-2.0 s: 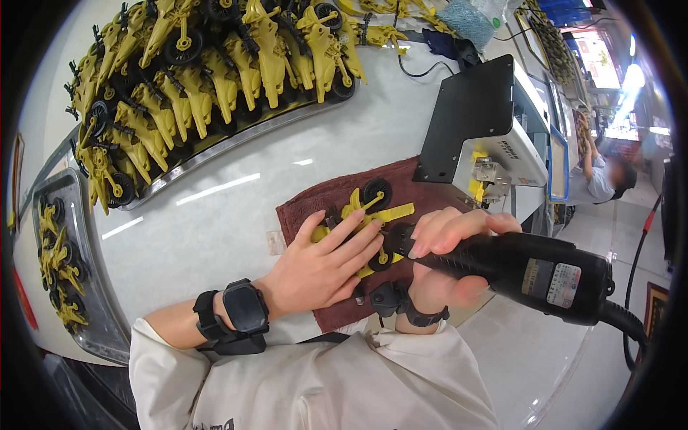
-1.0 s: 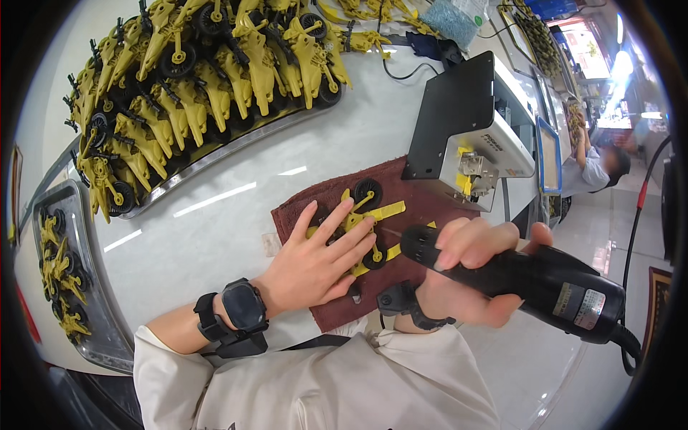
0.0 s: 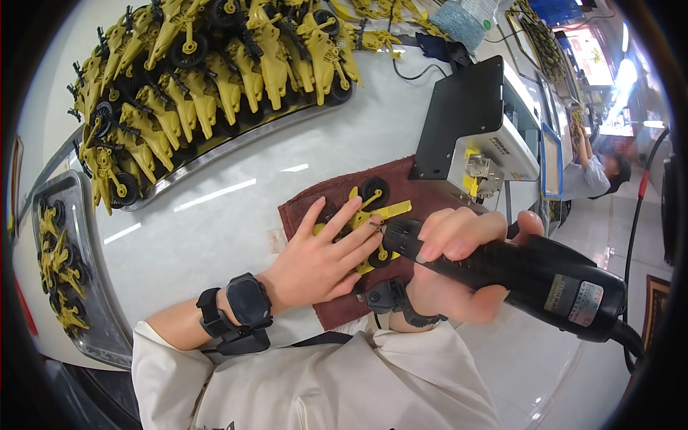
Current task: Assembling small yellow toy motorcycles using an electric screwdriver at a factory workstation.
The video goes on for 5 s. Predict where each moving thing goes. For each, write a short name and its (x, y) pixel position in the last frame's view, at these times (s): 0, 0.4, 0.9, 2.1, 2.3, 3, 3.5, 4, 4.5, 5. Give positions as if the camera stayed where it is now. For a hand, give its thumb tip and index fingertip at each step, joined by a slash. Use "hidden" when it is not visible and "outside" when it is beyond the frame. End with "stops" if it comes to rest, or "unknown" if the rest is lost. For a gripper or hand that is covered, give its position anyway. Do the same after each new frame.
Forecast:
black electric screwdriver: (507, 271) (489, 236) (579, 232) (579, 243) (580, 209) (545, 231) (523, 193) (522, 203) (488, 169) (525, 292)
yellow toy motorcycle: (357, 226) (358, 226) (358, 225) (356, 225) (357, 222) (354, 223) (353, 222) (352, 221) (344, 219) (357, 229)
right hand: (504, 326)/(539, 206) (447, 266)/(461, 176) (604, 231)/(606, 194) (605, 245)/(605, 207) (598, 197)/(596, 176) (533, 249)/(534, 162) (493, 194)/(498, 137) (506, 207)/(502, 150) (424, 183)/(456, 148) (537, 303)/(538, 269)

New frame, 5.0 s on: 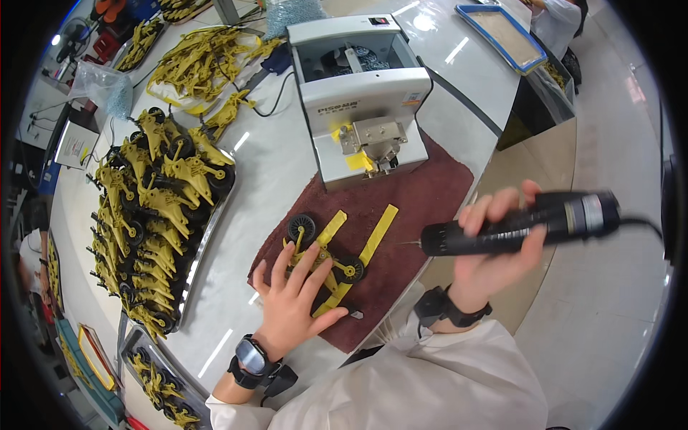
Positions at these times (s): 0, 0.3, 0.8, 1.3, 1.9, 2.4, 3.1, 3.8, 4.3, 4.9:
black electric screwdriver: (518, 226) (454, 187) (439, 159) (376, 127) (413, 150) (418, 159) (482, 136) (351, 70) (419, 292) (388, 296)
black and white screw feeder machine: (358, 99) (358, 99) (345, 94) (274, 91) (283, 79) (276, 84) (282, 80) (286, 86) stops
left hand: (341, 301)/(328, 259) (326, 194)/(285, 121) (316, 114)/(302, 84) (257, 107)/(233, 93) (267, 89)/(242, 76) (298, 78)/(254, 75) (292, 76)/(251, 73) (352, 296)/(336, 254) stops
right hand: (542, 232)/(523, 181) (471, 170)/(445, 173) (453, 139)/(429, 147) (378, 95)/(366, 115) (412, 122)/(399, 135) (419, 134)/(407, 135) (501, 110)/(467, 83) (312, 66)/(320, 26) (434, 362)/(420, 184) (398, 350)/(375, 242)

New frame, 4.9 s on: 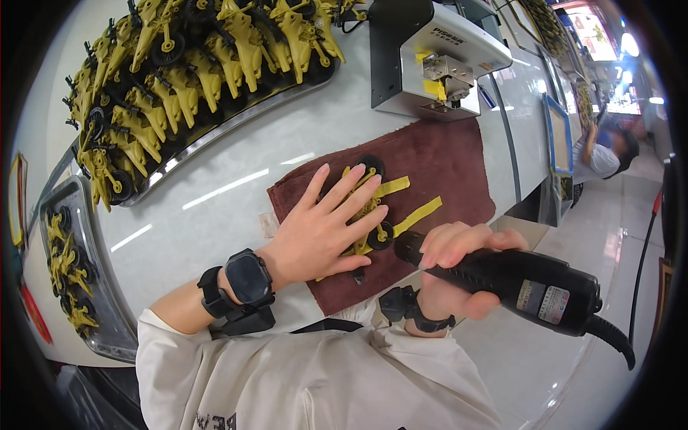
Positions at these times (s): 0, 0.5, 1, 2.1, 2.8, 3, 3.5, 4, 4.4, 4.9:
black electric screwdriver: (500, 276) (566, 206) (552, 202) (458, 327) (518, 225) (516, 225) (514, 237) (515, 248) (511, 246) (475, 241)
yellow toy motorcycle: (355, 206) (354, 207) (354, 205) (358, 208) (321, 223) (50, 282) (52, 259) stops
yellow toy motorcycle: (243, 41) (243, 41) (243, 41) (243, 41) (243, 41) (243, 41) (243, 41) (290, 214) (286, 233) (301, 236)
left hand: (363, 261)/(385, 208) (365, 261)/(387, 212) (368, 264)/(386, 209) (358, 260)/(388, 208) (318, 267)/(321, 201) (80, 274)/(47, 280) (206, 119)/(181, 4) (296, 217)/(316, 168) (296, 244)/(286, 179) (293, 247)/(296, 209)
right hand: (489, 324)/(503, 230) (611, 256)/(588, 154) (586, 232)/(555, 142) (402, 360)/(433, 281) (529, 219)/(537, 192) (524, 218)/(538, 189) (516, 234)/(535, 192) (515, 248)/(533, 206) (516, 243)/(531, 203) (514, 248)/(509, 215)

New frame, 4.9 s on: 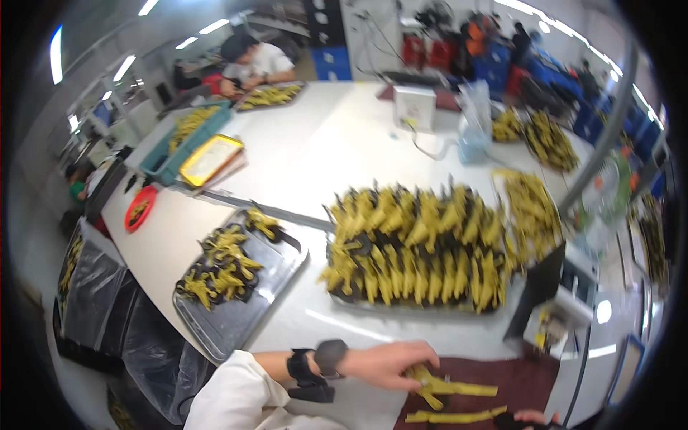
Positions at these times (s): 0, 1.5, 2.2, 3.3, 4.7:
black electric screwdriver: (514, 422) outside (558, 408) (601, 359) (593, 379)
yellow toy motorcycle: (427, 382) (445, 388) (453, 386) stops
left hand: (419, 384)/(435, 367) (426, 403)/(458, 389) (420, 429)/(462, 405) stops

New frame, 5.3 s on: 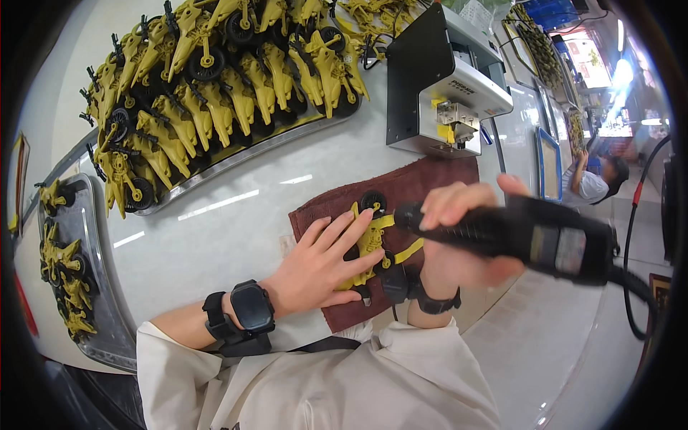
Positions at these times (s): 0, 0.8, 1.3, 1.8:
black electric screwdriver: (511, 233) (574, 165) (504, 313) (516, 177)
right hand: (521, 288)/(507, 169) (604, 173)/(575, 118) (508, 364)/(525, 262) (535, 185)/(515, 144)

